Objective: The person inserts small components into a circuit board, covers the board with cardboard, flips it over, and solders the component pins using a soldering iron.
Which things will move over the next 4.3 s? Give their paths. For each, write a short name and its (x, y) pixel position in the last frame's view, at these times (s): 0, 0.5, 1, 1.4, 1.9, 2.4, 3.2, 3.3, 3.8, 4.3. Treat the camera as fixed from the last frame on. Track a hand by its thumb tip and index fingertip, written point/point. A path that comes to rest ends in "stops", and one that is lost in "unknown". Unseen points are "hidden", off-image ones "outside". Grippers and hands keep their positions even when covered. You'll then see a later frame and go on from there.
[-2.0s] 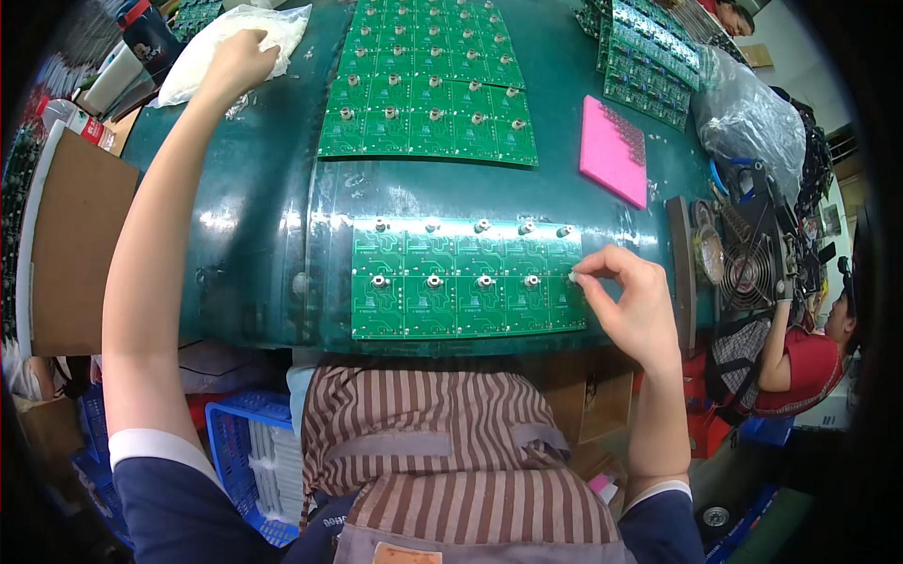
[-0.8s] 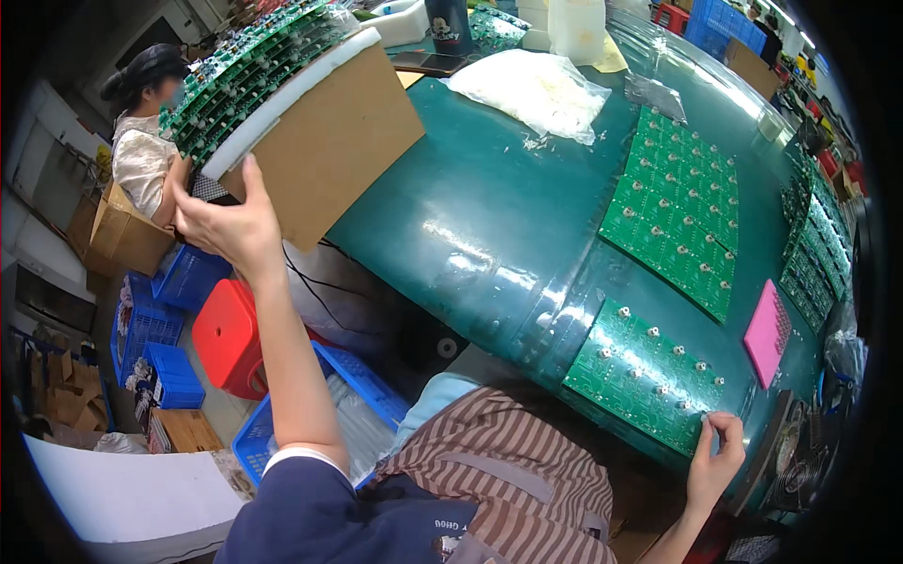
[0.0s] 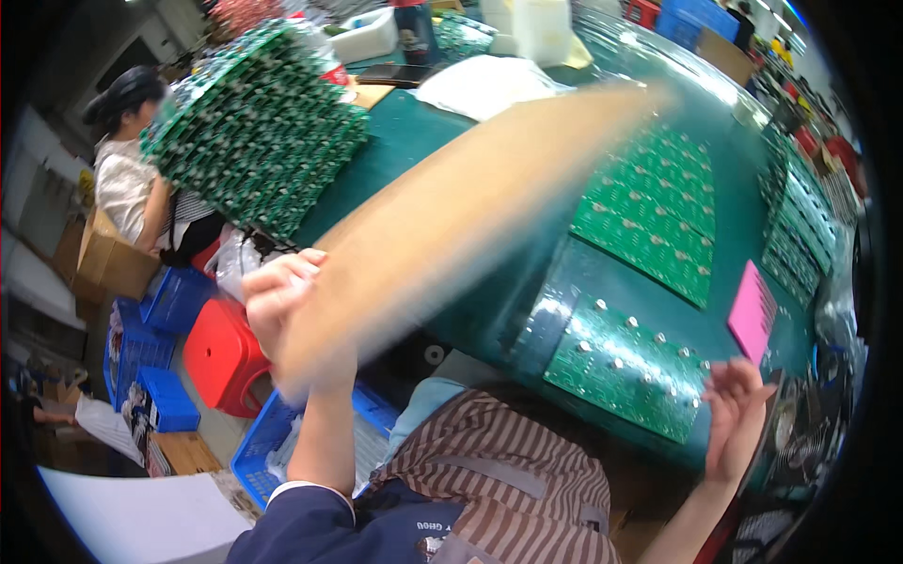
green circuit board panel: (626, 367) (626, 367) (626, 367) (608, 408) (572, 345) (580, 365) (642, 387) (642, 386) (661, 386) (671, 376)
cardboard sheet with white foam strip: (444, 226) (644, 321) (620, 319) (624, 319) (545, 431) (573, 426) (669, 441) (666, 448) (709, 391) (682, 401)
left hand: (321, 281)/(303, 284) (545, 262)/(541, 253) (552, 339)/(549, 262) (559, 344)/(547, 274) (473, 359)/(467, 352) (504, 405)/(484, 414) (380, 298)/(366, 291) (309, 272)/(290, 265) (308, 280)/(303, 271) (621, 87)/(635, 71)
right hand: (761, 375)/(726, 358) (731, 386)/(738, 355) (701, 372)/(705, 368) (693, 386)/(711, 372) (654, 387)/(660, 371) (676, 439)/(657, 373) (668, 392)/(695, 325) (667, 392)/(697, 326) (662, 393)/(698, 340) (765, 466)/(763, 455)

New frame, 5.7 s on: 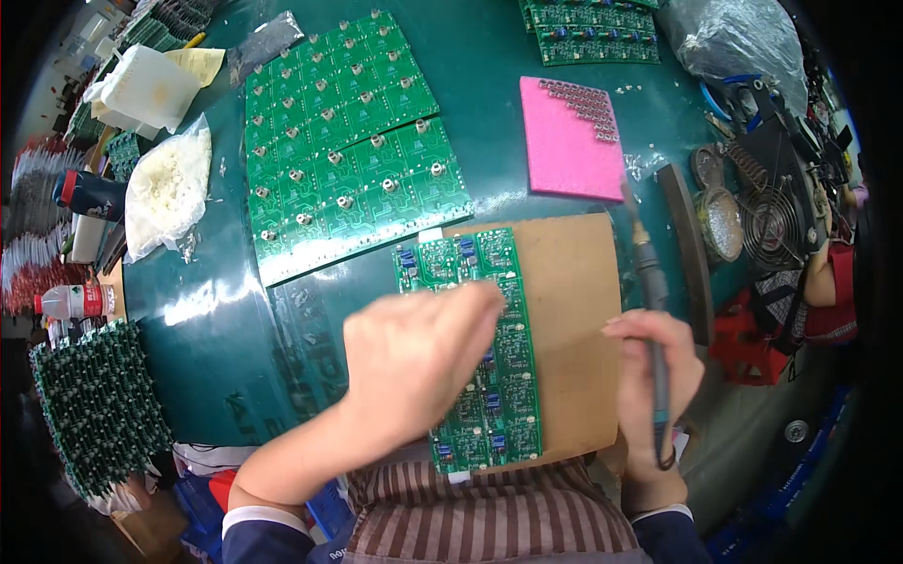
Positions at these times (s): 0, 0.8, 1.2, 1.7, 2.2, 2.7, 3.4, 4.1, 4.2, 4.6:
soldering iron: (653, 299) (593, 319) (590, 327) (588, 331) (592, 374) (588, 376) (607, 403) (588, 424) (586, 423) (595, 427)
left hand: (488, 316)/(491, 306) (485, 268)/(484, 260) (484, 269)/(485, 260) (478, 274)/(486, 259) (492, 325)/(497, 313) (493, 321)/(502, 307) (496, 349)/(506, 335) (500, 365)/(509, 356) (500, 366)/(510, 356) (492, 371)/(502, 360)
right hand: (608, 340)/(622, 316) (592, 337)/(610, 302) (591, 349)/(609, 315) (590, 353)/(608, 320) (592, 393)/(615, 367) (591, 395)/(611, 370) (608, 421)/(628, 400) (586, 440)/(606, 421) (585, 439)/(604, 421) (594, 443)/(611, 425)

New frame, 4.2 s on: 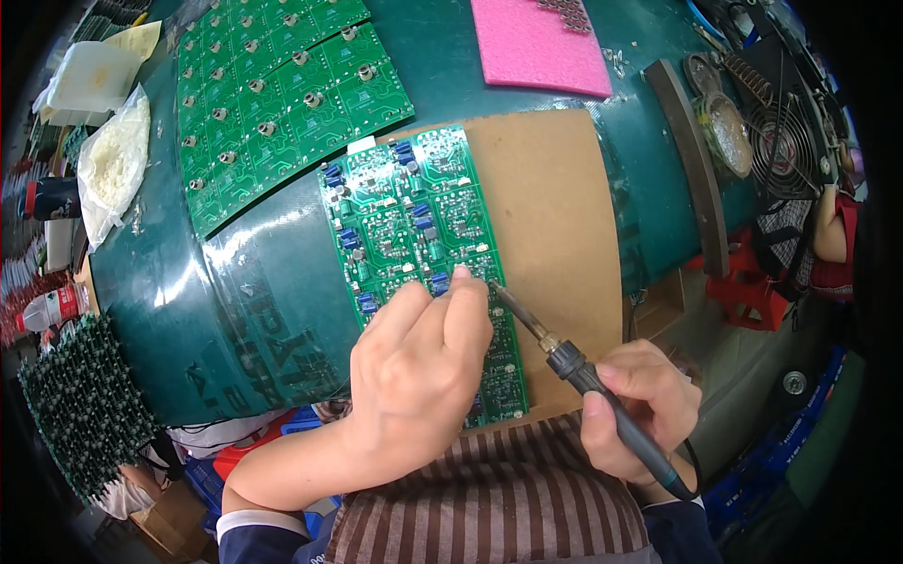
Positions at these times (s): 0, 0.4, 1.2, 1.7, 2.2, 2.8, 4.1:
soldering iron: (581, 376) (592, 382) (581, 426) (577, 426) (596, 434) (582, 461) (775, 291)
left hand: (468, 305)/(478, 291) (459, 312)/(468, 297) (474, 347)/(471, 378) (478, 362)/(486, 346) (470, 358)/(478, 347) (493, 402)/(498, 402) (486, 415)/(496, 408)
right hand: (580, 397)/(604, 374) (592, 402)/(614, 380) (582, 440)/(606, 425) (577, 442)/(600, 429) (594, 449)/(616, 434) (578, 470)/(599, 458) (767, 280)/(774, 270)

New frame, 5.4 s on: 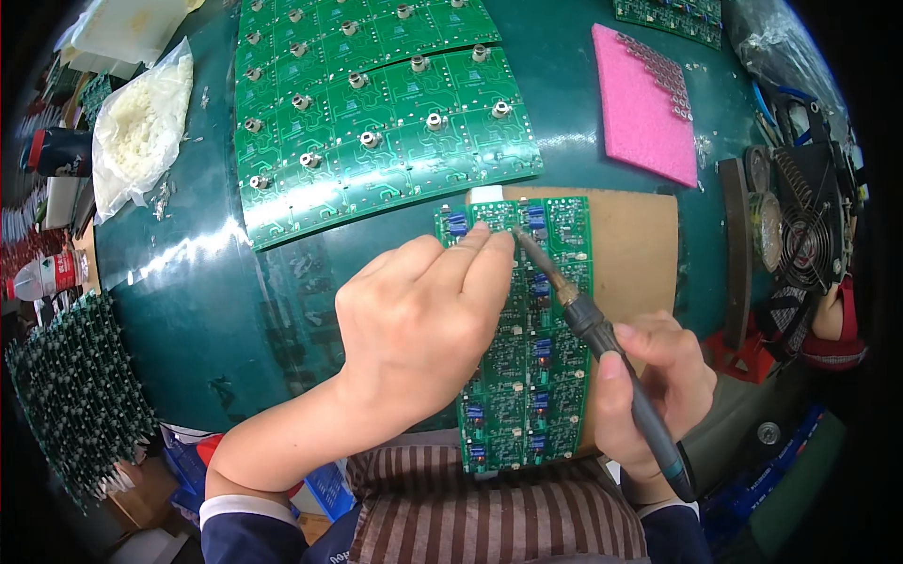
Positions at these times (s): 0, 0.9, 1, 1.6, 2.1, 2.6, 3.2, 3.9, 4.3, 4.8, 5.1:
soldering iron: (602, 343) (600, 343) (600, 344) (608, 400) (596, 403) (590, 402) (595, 447) (584, 445) (582, 444) (596, 451) (586, 478)
left hand: (482, 261)/(496, 239) (471, 270)/(484, 243) (472, 270)/(485, 242) (474, 338)/(486, 314) (471, 335)/(490, 309) (478, 342)/(490, 314) (473, 400)/(489, 389) (486, 383)/(501, 371) (488, 383)/(507, 367) (472, 396)/(505, 374) (481, 436)/(497, 425)
right hand: (600, 358)/(625, 336) (595, 360)/(619, 336) (595, 359)/(619, 336) (606, 417)/(630, 392) (590, 422)/(615, 399) (587, 418)/(612, 396) (592, 462)/(615, 447) (582, 459)/(605, 446) (582, 459)/(604, 447) (594, 464)/(615, 449) (587, 493)/(605, 483)

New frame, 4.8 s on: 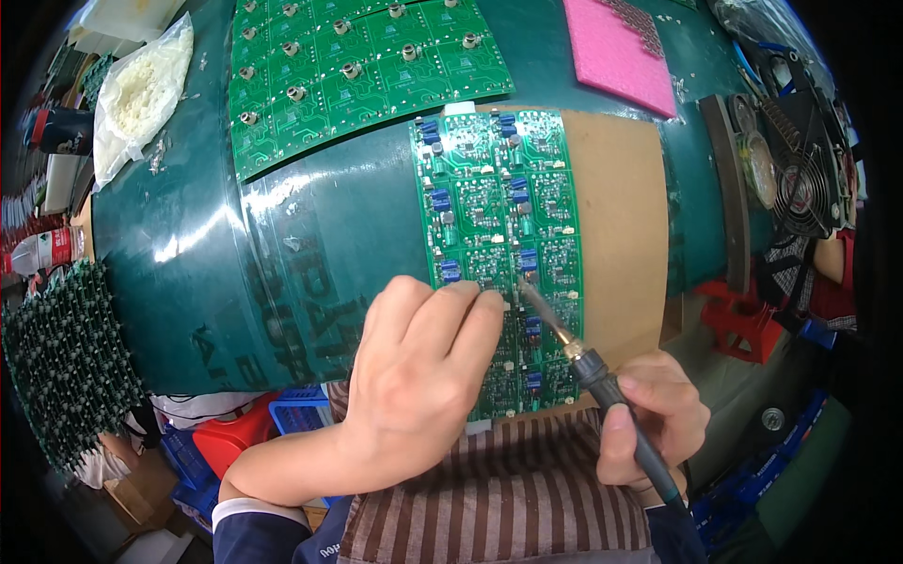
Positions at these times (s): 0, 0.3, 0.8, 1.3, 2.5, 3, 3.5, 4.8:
soldering iron: (604, 388) (595, 425) (584, 425) (582, 428) (752, 295) (585, 466) (574, 460) (678, 215)
left hand: (459, 325)/(492, 292) (471, 375)/(487, 357) (476, 355)/(488, 340) (471, 357)/(483, 344) (466, 404)/(488, 398) (480, 407)/(499, 396) (482, 398)/(501, 389) (469, 397)/(435, 365)
right hand: (603, 406)/(625, 382) (596, 445)/(617, 428) (584, 441)/(606, 425) (583, 445)/(605, 430) (756, 300)/(761, 289) (585, 477)/(602, 470) (576, 471)/(592, 462) (602, 251)/(652, 227)

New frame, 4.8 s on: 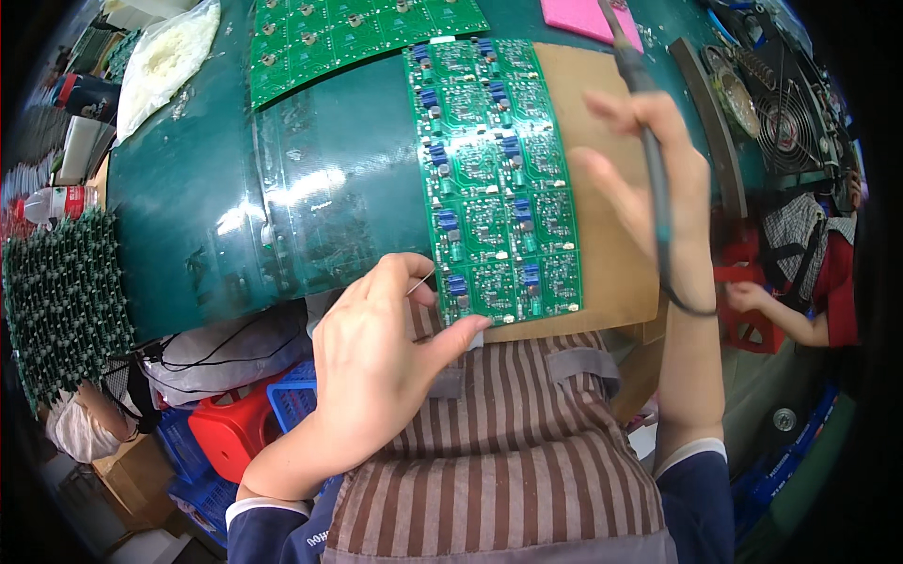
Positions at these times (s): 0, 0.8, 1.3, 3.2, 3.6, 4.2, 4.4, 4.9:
green circuit board panel: (494, 178) (555, 226) (548, 231) (154, 255) (158, 257) (126, 270) stops
cardboard sheet with white foam strip: (587, 197) (587, 197) (587, 197) (567, 173) (640, 143) (615, 107) outside outside
soldering iron: (642, 106) (756, 187) (783, 183) (673, 229) (813, 189) hidden hidden outside
left hand: (460, 321)/(421, 274) (436, 320)/(437, 269) (379, 276)/(379, 252) (153, 328)/(162, 332) (159, 329)/(173, 329) (244, 399)/(139, 285) (309, 249)/(251, 178) (244, 26)/(251, 50)
right hand: (578, 149)/(620, 120) (679, 196)/(738, 174) (686, 213)/(769, 195) (637, 309)/(668, 265) (794, 212)/(776, 195) unknown

